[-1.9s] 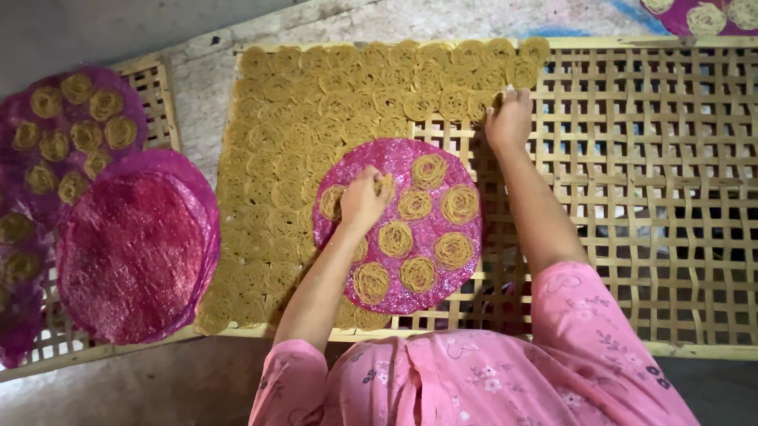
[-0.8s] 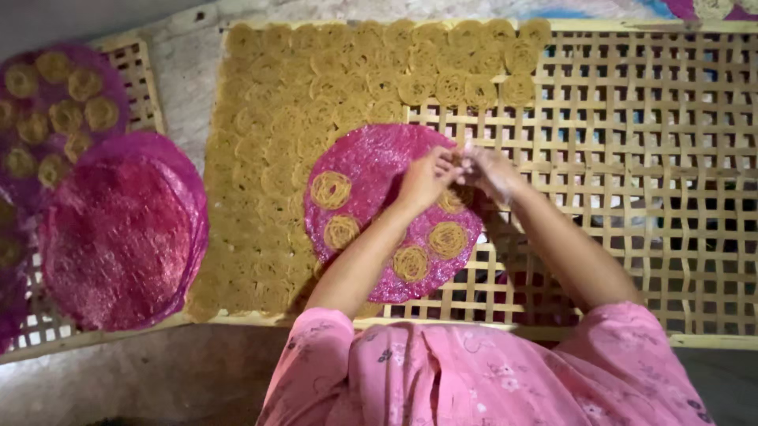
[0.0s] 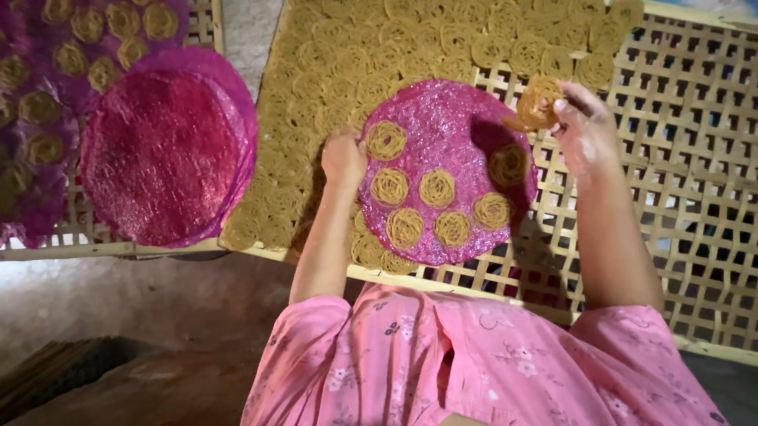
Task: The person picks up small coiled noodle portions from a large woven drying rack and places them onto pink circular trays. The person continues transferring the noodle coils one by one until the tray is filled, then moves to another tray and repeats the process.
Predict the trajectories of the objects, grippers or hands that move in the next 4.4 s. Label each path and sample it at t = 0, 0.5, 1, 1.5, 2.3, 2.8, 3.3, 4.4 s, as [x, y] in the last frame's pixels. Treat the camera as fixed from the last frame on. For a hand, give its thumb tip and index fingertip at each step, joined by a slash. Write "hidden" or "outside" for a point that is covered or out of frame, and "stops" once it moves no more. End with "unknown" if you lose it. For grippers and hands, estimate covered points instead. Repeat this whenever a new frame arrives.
round magenta plastic sheet: [448, 172] [388, 159] [375, 129] stops
yellow noodle coil: [539, 103] [494, 112] [500, 74] [497, 67] [465, 52] stops
yellow noodle coil: hidden hidden [392, 163] [406, 144] [504, 83] [491, 69] stops
yellow noodle coil: [507, 164] [507, 164] [507, 164] [507, 164] [432, 122] [468, 107] [522, 83] [518, 80]
yellow noodle coil: [436, 188] [436, 188] [436, 188] [436, 188] [436, 188] [436, 188] [364, 155] [563, 71]
yellow noodle coil: [491, 211] [491, 211] [491, 211] [491, 211] [491, 211] [491, 211] [491, 211] [424, 155]
left hand: [364, 139]/[359, 134] [348, 146]/[312, 110] [392, 163]/[392, 150] [397, 146]/[399, 133] [424, 130]/[416, 112] [462, 118]/[452, 89] [358, 151]/[350, 139] [414, 155]/[408, 144]
right hand: [558, 105]/[561, 86] [518, 110]/[510, 86] [509, 68]/[510, 55] [491, 81]/[502, 56] [516, 81]/[523, 73] [483, 106]/[473, 104] [535, 81]/[541, 68] [565, 82]/[579, 65]

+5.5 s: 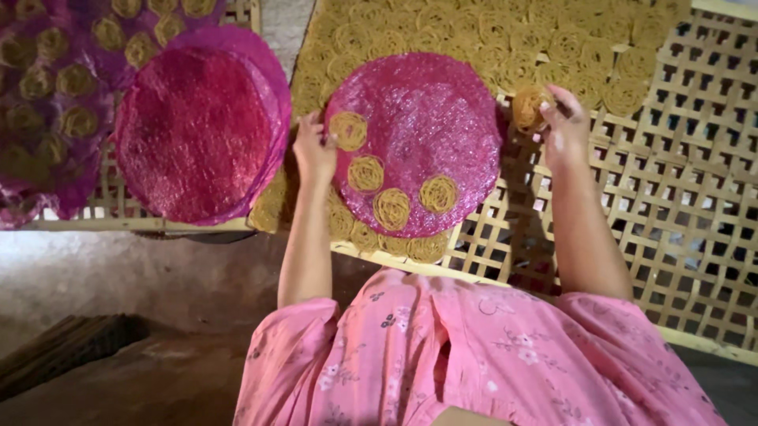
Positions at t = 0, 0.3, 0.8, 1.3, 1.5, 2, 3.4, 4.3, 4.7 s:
round magenta plastic sheet: [412, 144] [379, 138] [396, 151] [375, 137] stops
yellow noodle coil: [529, 109] [510, 116] [492, 109] [500, 96] [503, 90] stops
yellow noodle coil: [347, 130] [347, 130] [347, 130] [479, 113] [537, 109] [529, 97] [536, 98] stops
yellow noodle coil: [438, 193] [438, 193] [438, 193] [438, 193] [438, 193] [405, 183] [571, 107] stops
yellow noodle coil: [392, 208] [392, 208] [392, 208] [392, 208] [392, 208] [392, 208] [505, 157] [605, 119] [605, 119]
yellow noodle coil: [366, 173] [366, 173] [366, 173] [366, 173] [366, 173] [366, 173] [366, 173] [424, 180] [493, 137]
left hand: [332, 135]/[316, 112] [292, 153]/[281, 135] [321, 153]/[319, 142] [301, 152]/[290, 139] [366, 173]/[362, 151] [395, 182]/[392, 171] [364, 167]/[354, 146] [413, 187]/[402, 168] [303, 148]/[274, 122]
right hand: [542, 108]/[547, 90] [523, 116]/[528, 97] [467, 122]/[474, 100] [490, 117]/[487, 108] [543, 109]/[548, 100] [523, 116]/[542, 103] [516, 157]/[517, 148] [440, 172]/[428, 167] [504, 137]/[509, 121]

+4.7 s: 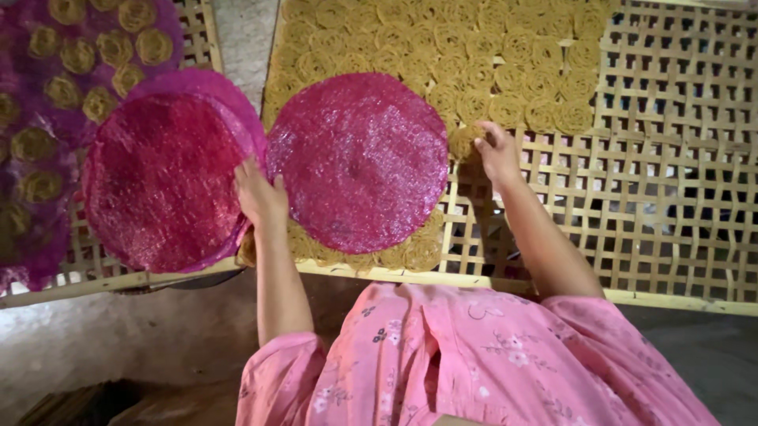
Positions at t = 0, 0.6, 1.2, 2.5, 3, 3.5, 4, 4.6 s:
round magenta plastic sheet: [355, 162] [322, 172] [176, 191] stops
round purple printed plastic sheet: hidden hidden hidden outside outside outside [23, 235] [328, 178]
left hand: [282, 178]/[250, 156] [222, 161]/[241, 166] [115, 237]/[113, 247] [52, 325]/[8, 340] [52, 298]/[30, 299] [42, 294]/[24, 294] [155, 190]/[182, 174] [263, 123]/[268, 109]
right hand: [476, 140]/[479, 125] [529, 172]/[537, 155] [478, 196]/[481, 185] [49, 170]/[50, 164] [126, 151]/[127, 134] [96, 153]/[111, 147] [26, 112]/[27, 81] [436, 114]/[445, 89]

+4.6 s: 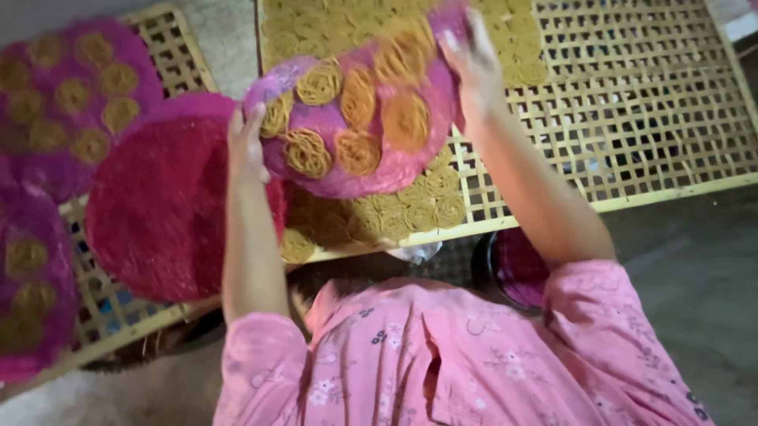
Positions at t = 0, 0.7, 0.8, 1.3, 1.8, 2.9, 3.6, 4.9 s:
round purple printed plastic sheet: [355, 118] [346, 157] [340, 146] stops
yellow noodle coil: hidden [400, 142] [400, 139] [397, 138] [447, 118] [459, 103] stops
yellow noodle coil: hidden [371, 113] [371, 113] [358, 118] [360, 119] [461, 134] stops
yellow noodle coil: hidden [393, 167] [393, 167] [393, 167] [393, 167] [391, 188] [454, 175] [453, 160]
yellow noodle coil: [358, 97] [358, 97] [358, 97] [358, 97] [358, 97] [358, 97] [358, 97] [466, 176]
yellow noodle coil: [405, 121] [405, 121] [405, 121] [405, 121] [405, 121] [405, 121] [405, 121] [369, 203]
left hand: [263, 110]/[265, 99] [277, 183]/[255, 155] [269, 178]/[243, 153] [357, 129]/[344, 109] [353, 118]/[342, 111] [379, 187]/[373, 175] [338, 183]/[314, 167] [355, 210]/[350, 199]
right hand: [447, 54]/[449, 30] [409, 156]/[408, 144] [398, 161]/[402, 147] [409, 132]/[407, 132] [452, 121]/[456, 112] [462, 143]/[462, 122] [458, 173]/[458, 160] [461, 203]/[456, 171]

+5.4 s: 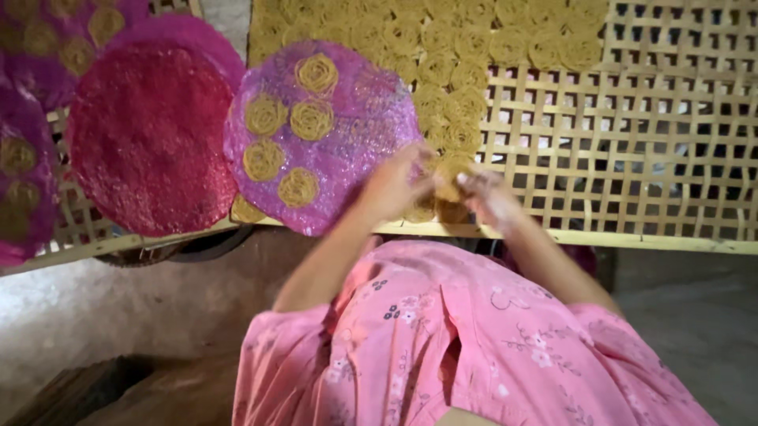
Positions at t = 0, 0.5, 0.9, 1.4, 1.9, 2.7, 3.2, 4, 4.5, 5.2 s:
yellow noodle coil: [450, 178] [498, 58] [495, 59] [495, 59] [495, 59] [495, 59] [495, 59] [495, 59] [495, 59] hidden
yellow noodle coil: [316, 73] [315, 65] [385, 72] [389, 135] [469, 93] [527, 77] [519, 75] [519, 75] [519, 75] hidden
yellow noodle coil: [311, 118] [311, 118] [311, 118] [311, 118] [305, 116] [424, 108] [478, 138] [487, 140] [552, 76] hidden
yellow noodle coil: [264, 115] [264, 115] [264, 115] [264, 115] [264, 115] [264, 115] [264, 115] [264, 115] [239, 106] hidden
left hand: [423, 171]/[414, 149] [311, 77]/[295, 71] [388, 68]/[383, 58] [302, 125]/[288, 102] [297, 117]/[295, 110] [402, 106]/[412, 101] [461, 143]/[458, 121] [480, 156]/[483, 143] [271, 98]/[250, 82] [334, 100]/[332, 90]
right hand: [467, 173]/[460, 165] [494, 74]/[504, 54] [470, 70]/[458, 71] [441, 98]/[440, 87] [480, 94]/[485, 73] [511, 84]/[523, 67] [483, 123]/[475, 123] [509, 131]/[482, 138] [554, 80]/[556, 70] [490, 123]/[494, 112]

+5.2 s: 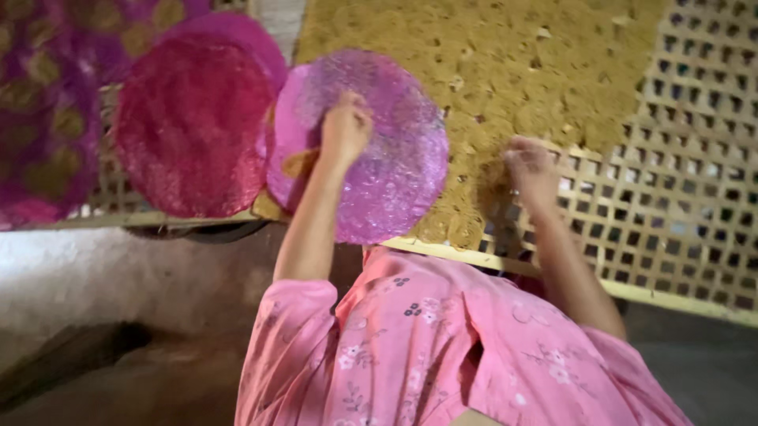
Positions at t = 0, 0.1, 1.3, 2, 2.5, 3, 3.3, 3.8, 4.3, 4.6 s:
round purple printed plastic sheet: [358, 147] [358, 147] [358, 147] [358, 147] [358, 147] [358, 147] [358, 147] [329, 145] [330, 180] [136, 141]
yellow noodle coil: [298, 162] [298, 162] [404, 179] [529, 152] [540, 149] [517, 152] [517, 152] [517, 152] hidden hidden
yellow noodle coil: [312, 193] [312, 193] [312, 193] [312, 193] [323, 180] [558, 153] [558, 152] [557, 152] hidden hidden
left hand: [362, 116]/[362, 107] [397, 131]/[393, 119] [404, 173]/[394, 148] [290, 195]/[279, 184] [331, 184]/[320, 167] [383, 170]/[373, 143] [297, 167]/[276, 151] [265, 188]/[239, 177] [274, 163]/[258, 156] [118, 153]/[113, 151]
right hand: [511, 155]/[516, 144] [486, 152]/[476, 147] [430, 184]/[426, 174] [539, 151]/[547, 142] [530, 158]/[547, 144] [553, 157]/[554, 148] [551, 153]/[558, 145] [551, 155]/[563, 146] [570, 179]/[580, 171] [463, 158]/[465, 153]

